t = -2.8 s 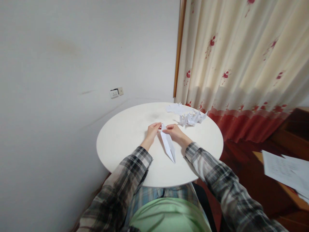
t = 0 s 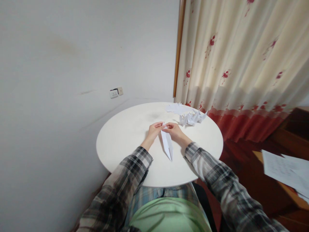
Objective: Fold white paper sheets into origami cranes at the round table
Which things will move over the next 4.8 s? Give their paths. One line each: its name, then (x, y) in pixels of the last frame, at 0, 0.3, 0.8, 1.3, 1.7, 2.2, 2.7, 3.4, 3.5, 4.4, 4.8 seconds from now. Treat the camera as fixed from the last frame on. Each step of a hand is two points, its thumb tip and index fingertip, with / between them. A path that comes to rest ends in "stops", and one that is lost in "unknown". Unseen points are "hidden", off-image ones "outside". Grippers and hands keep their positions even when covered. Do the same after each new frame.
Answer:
white folded origami paper: (167, 140) (167, 140) (167, 141) (167, 142) (166, 137) (163, 131) (166, 126) stops
right hand: (163, 130)/(164, 128) (163, 131)/(166, 127) (163, 132)/(165, 130) (162, 134)/(164, 131) (166, 126)/(169, 125) (165, 127)/(167, 128) (168, 123)/(170, 122) (168, 126)/(167, 124) stops

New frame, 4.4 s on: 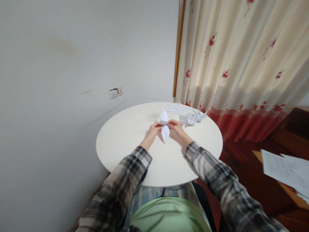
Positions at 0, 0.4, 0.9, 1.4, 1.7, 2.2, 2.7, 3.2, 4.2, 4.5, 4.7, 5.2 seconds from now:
white folded origami paper: (165, 126) (165, 126) (164, 125) (165, 121) (165, 124) (165, 122) (165, 121) (165, 117) (164, 119) stops
left hand: (164, 126)/(164, 125) (163, 126)/(165, 126) (165, 126)/(164, 122) (164, 123)/(162, 118) (164, 123)/(164, 121) (162, 123)/(164, 122) (164, 123)/(163, 122) (164, 122)/(164, 123) (164, 125)/(160, 124) (163, 125)/(159, 120) (164, 124)/(161, 122) (163, 123)/(160, 124)

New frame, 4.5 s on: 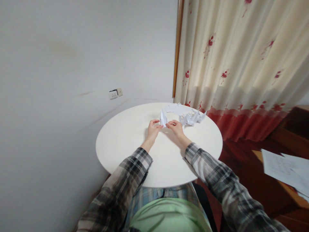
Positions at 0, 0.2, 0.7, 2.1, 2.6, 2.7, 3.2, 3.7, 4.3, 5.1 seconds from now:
left hand: (163, 125)/(158, 121) (164, 125)/(161, 123) (163, 124)/(160, 125) (166, 126)/(165, 128) (164, 124)/(163, 127) (163, 124)/(162, 126) (165, 127)/(163, 129) (164, 124)/(164, 123) (163, 124)/(162, 125) (167, 128)/(167, 128)

